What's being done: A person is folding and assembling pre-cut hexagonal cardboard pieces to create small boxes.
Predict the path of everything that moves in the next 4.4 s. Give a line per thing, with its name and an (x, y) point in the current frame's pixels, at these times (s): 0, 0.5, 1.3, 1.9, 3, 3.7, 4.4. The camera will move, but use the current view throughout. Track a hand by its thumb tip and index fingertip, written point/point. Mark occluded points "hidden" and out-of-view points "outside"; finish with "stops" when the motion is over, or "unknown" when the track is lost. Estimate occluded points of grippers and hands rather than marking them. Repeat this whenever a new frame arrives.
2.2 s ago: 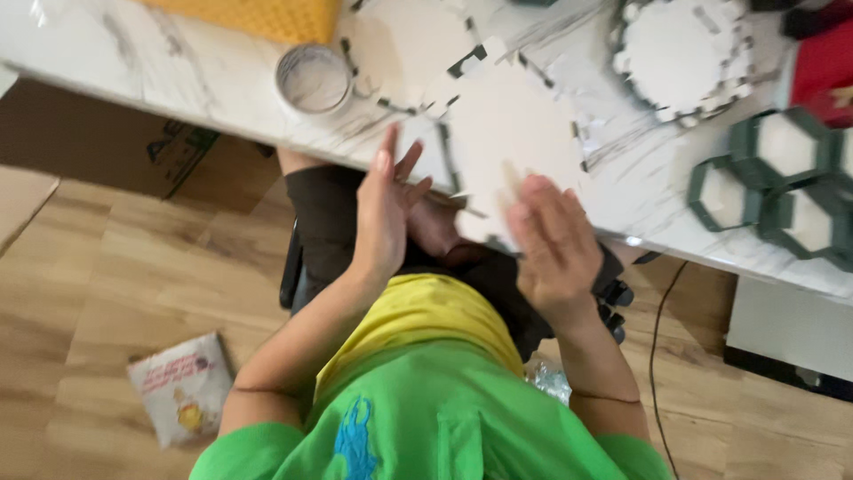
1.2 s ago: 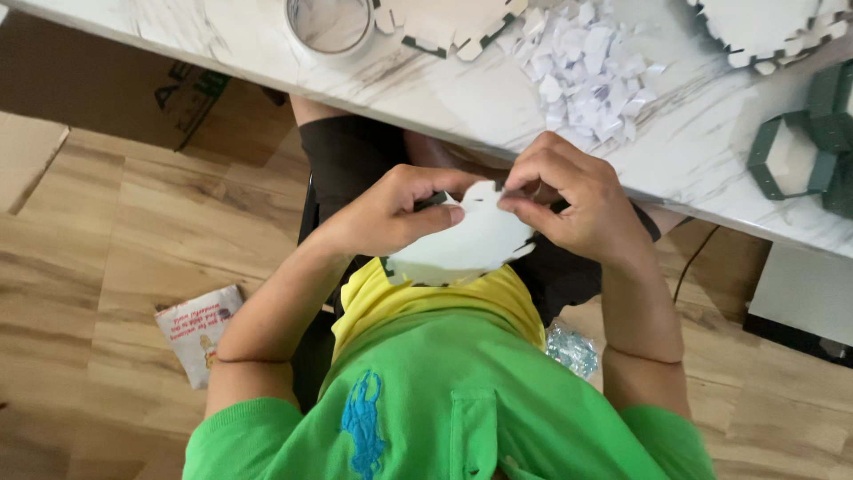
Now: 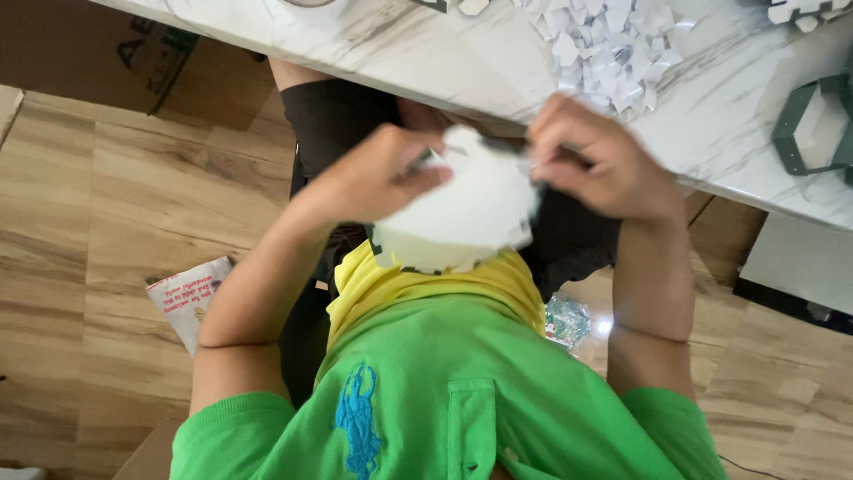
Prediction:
white and dark green hexagonal cardboard box piece: (456, 203) (482, 193) (468, 239) (481, 218) (417, 226) (421, 149) (510, 194)
left hand: (451, 184)/(460, 182) (466, 168)/(476, 169) (471, 194)/(474, 189) (468, 198)/(486, 165) (451, 168)/(457, 149) (425, 99)/(430, 77) (523, 164)/(524, 161)
right hand: (536, 173)/(542, 173) (552, 127)/(538, 90) (493, 192)/(515, 194) (524, 206)/(534, 205) (457, 180)/(469, 191) (515, 25)/outside (540, 188)/(514, 146)

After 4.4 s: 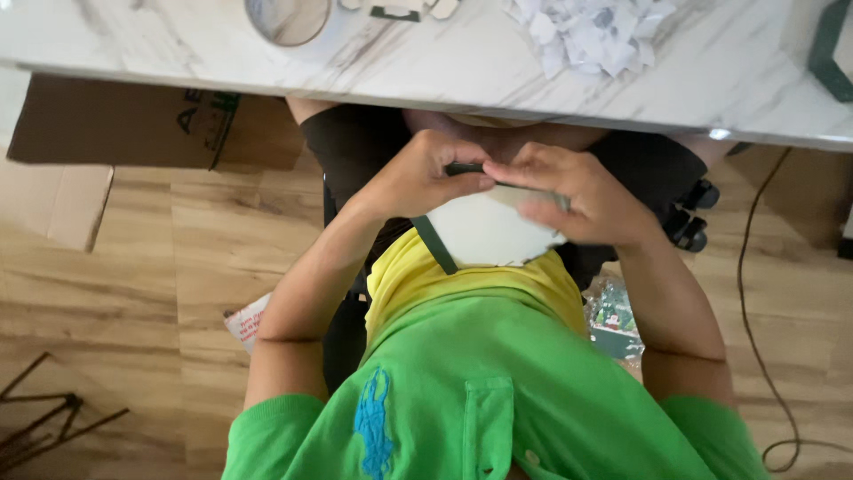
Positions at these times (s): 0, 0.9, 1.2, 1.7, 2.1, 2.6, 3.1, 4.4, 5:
white and dark green hexagonal cardboard box piece: (488, 221) (480, 232) (472, 233) (474, 239) (465, 224) (459, 242) (459, 245) (490, 237) (488, 213)
left hand: (497, 192)/(499, 189) (456, 213)/(471, 181) (480, 203)/(461, 221) (487, 205)/(438, 214) (458, 189)/(452, 200) (465, 217)/(478, 188) (465, 224)/(446, 215) (478, 230)/(473, 244) (487, 241)/(485, 207)
right hand: (514, 212)/(484, 176) (529, 212)/(529, 184) (503, 200)/(513, 192) (519, 210)/(526, 215) unknown

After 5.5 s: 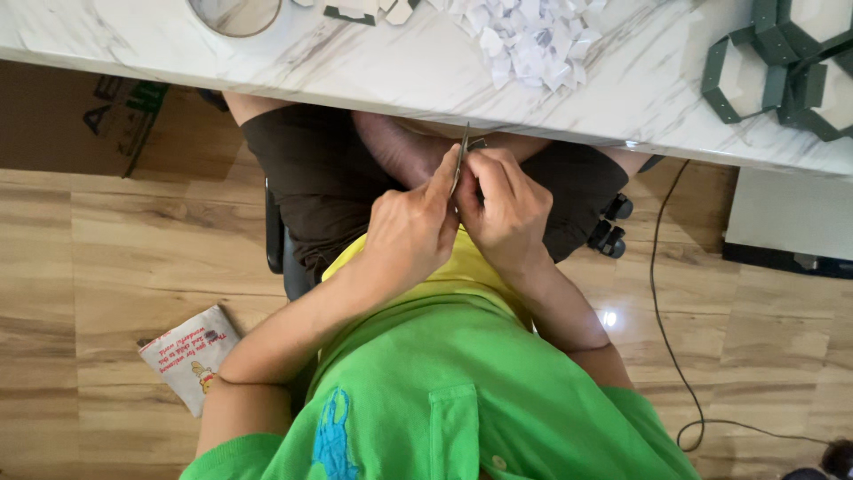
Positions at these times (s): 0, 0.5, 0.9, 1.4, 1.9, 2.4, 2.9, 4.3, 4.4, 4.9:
white and dark green hexagonal cardboard box piece: (461, 171) (475, 136) (491, 102) (460, 160) (449, 179) (451, 186) (455, 148) (460, 241) stops
left hand: (448, 221)/(459, 156) (452, 190)/(474, 108) (465, 167)/(489, 79) (451, 157)/(465, 105) (442, 155)/(443, 151) (449, 158)/(437, 159) (433, 116)/(440, 114) (455, 232)/(462, 222) (453, 226)/(461, 218) (464, 225)/(472, 207)
right hand: (472, 168)/(466, 170) (481, 131)/(477, 125) (502, 96)/(497, 100) (475, 80)/(482, 69) (465, 98)/(475, 89) (475, 113)/(489, 116) (558, 3)/outside (489, 244)/(482, 230) (486, 239)/(484, 232) (478, 231)/(477, 218)

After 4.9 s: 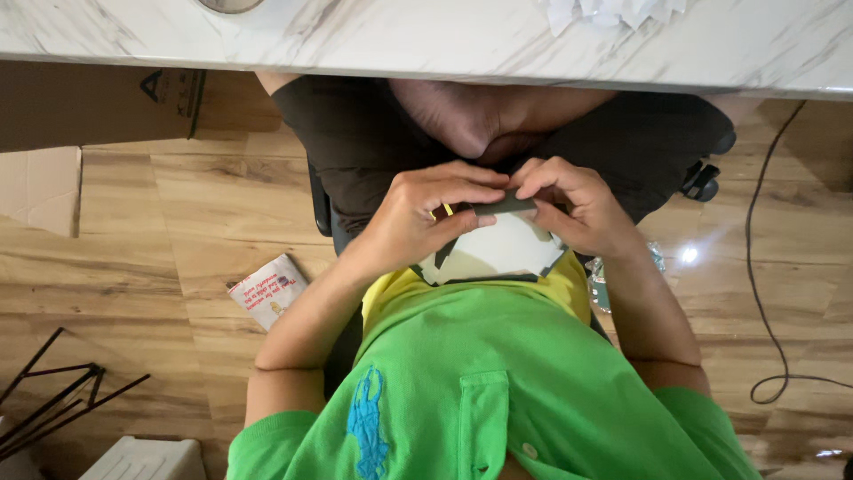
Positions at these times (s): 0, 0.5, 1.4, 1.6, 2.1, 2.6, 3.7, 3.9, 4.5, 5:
white and dark green hexagonal cardboard box piece: (493, 240) (501, 239) (499, 216) (495, 232) (500, 242) (497, 224) (498, 244) (498, 243) (492, 251) (496, 243)
left hand: (501, 223)/(511, 203) (497, 233)/(510, 197) (482, 191)/(495, 148) (483, 202)/(490, 186) (487, 214)/(503, 193) (473, 211)/(457, 159) (485, 236)/(493, 235) (484, 230)/(492, 224) (501, 261)/(503, 219) (476, 222)/(501, 203)
right hand: (522, 219)/(521, 202) (518, 207)/(517, 200) (517, 182)/(539, 130) (507, 169)/(509, 167) (513, 177)/(527, 194) (633, 15)/outside (519, 243)/(511, 229) (521, 234)/(516, 228) (518, 223)/(511, 216) (516, 211)/(507, 205)

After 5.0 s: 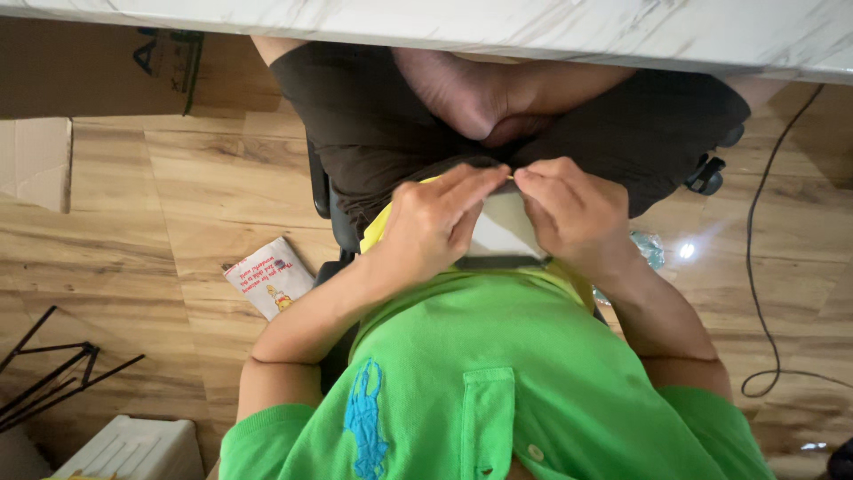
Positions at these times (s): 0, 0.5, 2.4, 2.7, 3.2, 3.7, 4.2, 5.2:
white and dark green hexagonal cardboard box piece: (503, 224) (504, 172) (488, 214) (488, 228) (491, 233) (492, 236) (489, 228) hidden
left hand: (482, 201)/(509, 182) (455, 181)/(460, 115) (466, 200)/(471, 178) (475, 211)/(489, 203) (491, 212)/(501, 187) (484, 209)/(509, 196) (477, 204)/(495, 188) (413, 86)/(408, 31)
right hand: (523, 191)/(514, 185) (571, 144)/(575, 105) unknown

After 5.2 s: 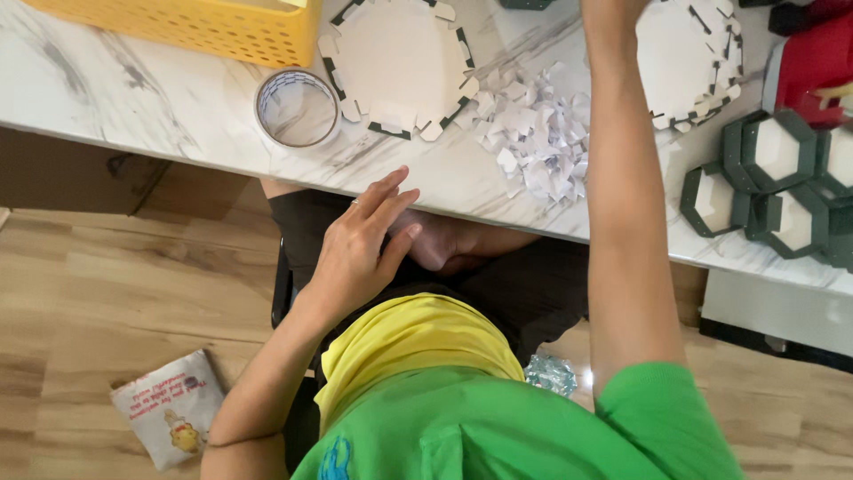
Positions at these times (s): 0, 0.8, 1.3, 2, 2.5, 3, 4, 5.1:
white and dark green hexagonal cardboard box piece: (399, 64) (396, 72) (356, 137) (431, 302) (474, 337) (483, 319) (479, 316) (487, 335)
left hand: (416, 232)/(416, 199) (414, 240)/(418, 210) (296, 177)/(299, 156) (420, 260)/(431, 260) (469, 287)/(468, 301) (459, 273)/(464, 283) (470, 284)/(469, 280) (479, 296)/(470, 301)

